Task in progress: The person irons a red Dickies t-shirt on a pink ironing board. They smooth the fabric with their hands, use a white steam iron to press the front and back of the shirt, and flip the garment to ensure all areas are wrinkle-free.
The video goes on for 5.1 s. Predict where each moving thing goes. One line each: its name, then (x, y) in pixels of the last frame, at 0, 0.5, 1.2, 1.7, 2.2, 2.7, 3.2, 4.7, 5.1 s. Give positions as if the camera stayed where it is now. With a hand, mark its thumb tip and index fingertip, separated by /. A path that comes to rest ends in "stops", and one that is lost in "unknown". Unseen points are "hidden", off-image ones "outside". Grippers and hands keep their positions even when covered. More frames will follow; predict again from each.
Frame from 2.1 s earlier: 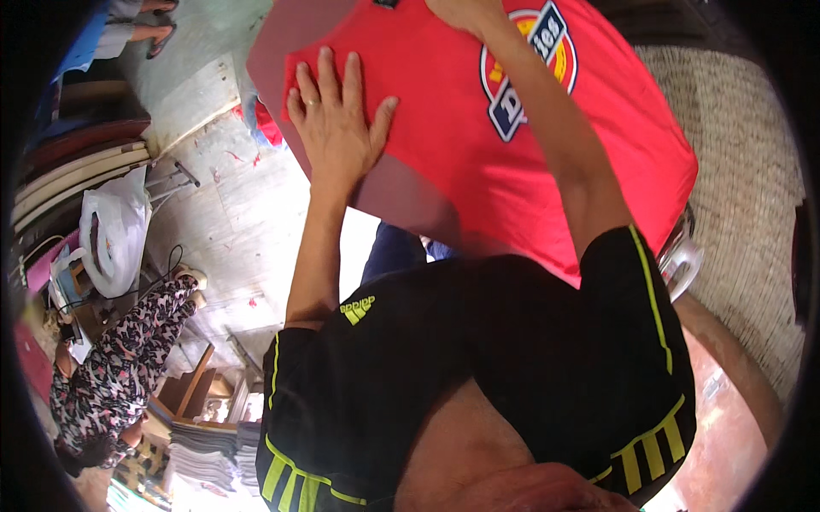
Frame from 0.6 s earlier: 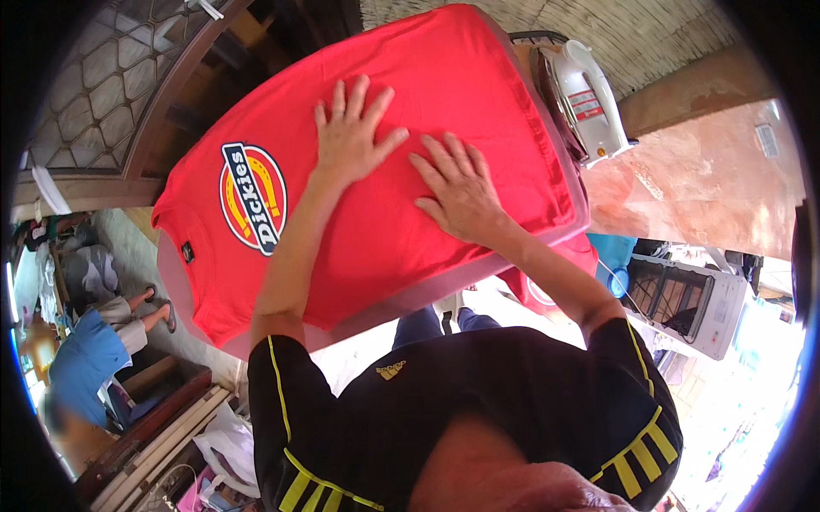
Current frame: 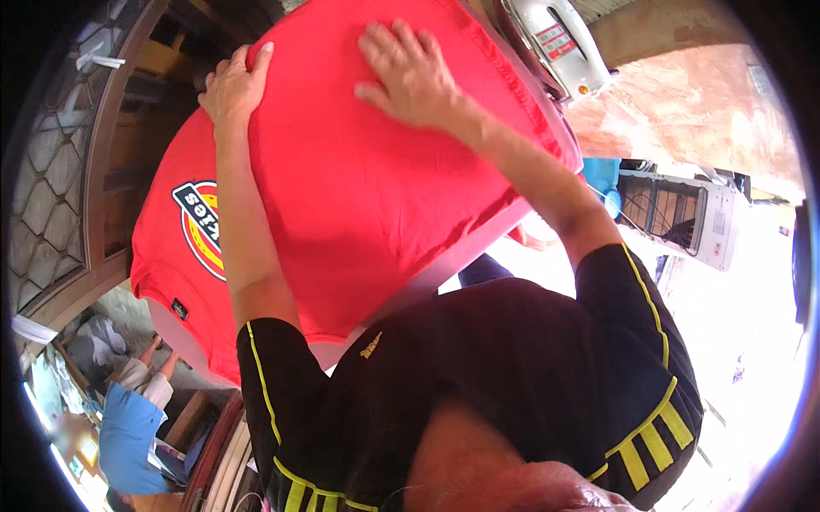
white steam iron: (553, 41) (553, 41) (550, 94) (290, 119) (309, 146) outside (453, 57) (357, 184) (350, 127)
left hand: (270, 48)/(243, 46) (480, 140)/(470, 86) (376, 184)/(327, 159) (348, 245)/(298, 232) (336, 261)/(287, 257) (331, 261)/(284, 256) (332, 266)/(287, 257) (311, 267)/(270, 267) (294, 295)/(261, 299)
right hand: (360, 90)/(363, 41) (563, 68)/(578, 30) (557, 68)/(556, 70) (244, 111)/(261, 84) (264, 148)/(289, 109) outside (447, 39)/(465, 14) (333, 181)/(345, 141) (304, 131)/(305, 99)

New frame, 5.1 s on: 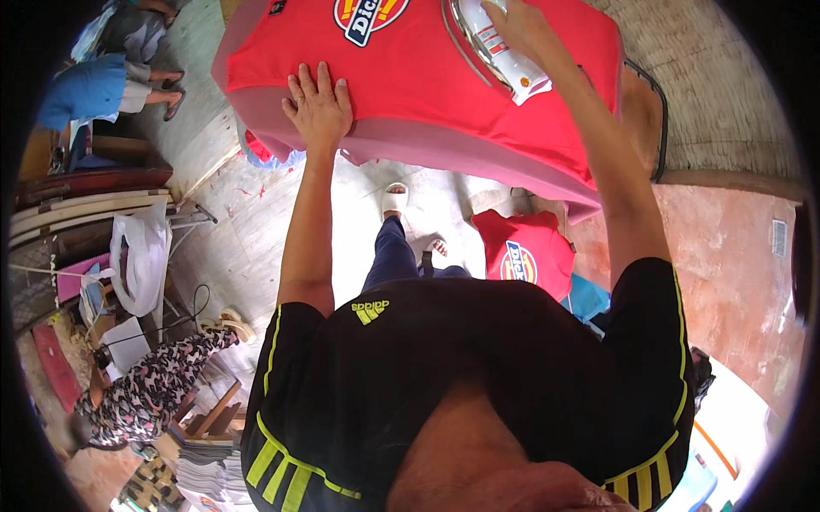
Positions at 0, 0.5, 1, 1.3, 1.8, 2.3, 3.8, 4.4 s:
white steam iron: (496, 45) (501, 26) (377, 89) (433, 87) (499, 135) (521, 45) (600, 107) (567, 131)
left hand: (343, 82)/(321, 63) (344, 82)/(324, 63) (303, 89)/(289, 71) (329, 89)/(305, 65) (369, 123)/(372, 92) (384, 115)/(378, 87) (509, 151)/(512, 98) (421, 144)/(415, 99)
right hand: (484, 9)/(497, 7) outside (369, 77)/(385, 66) (434, 75)/(443, 55) (512, 130)/(523, 124) (519, 8)/(543, 19) (611, 55)/(622, 54) (581, 123)/(589, 119)

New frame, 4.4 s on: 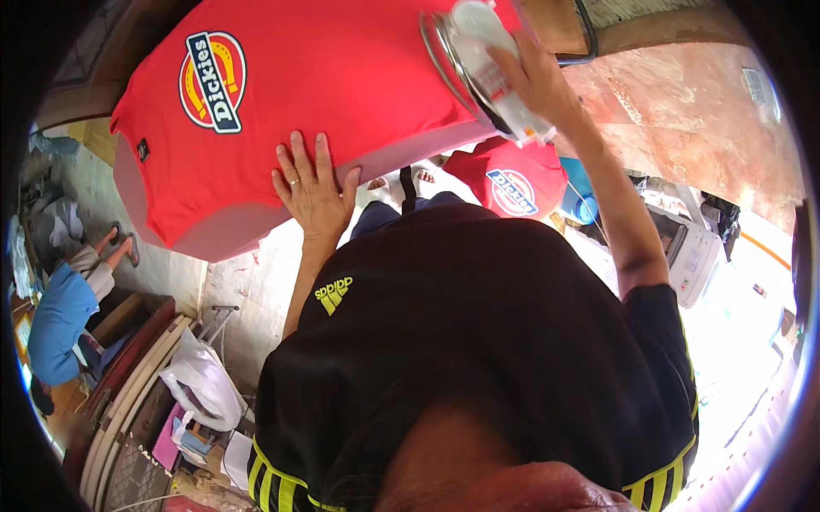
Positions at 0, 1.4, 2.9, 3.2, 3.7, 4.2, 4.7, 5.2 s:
white steam iron: (484, 72) (368, 64) (167, 240) (204, 210) (332, 169) (283, 183) (248, 210) (172, 237)
left hand: (356, 167)/(320, 134) (254, 188)/(224, 186) (157, 263)/(164, 254) (157, 226)/(156, 233) (162, 214)/(150, 224) (258, 212)/(250, 209) (172, 219)/(161, 231) (161, 252)/(169, 245)
right hand: (493, 57)/(499, 44) (351, 42)/(373, 29) (155, 239)/(160, 219) (180, 210)/(192, 185) (316, 158)/(331, 138) (269, 178)/(285, 154) (231, 201)/(250, 182) (160, 239)/(167, 220)

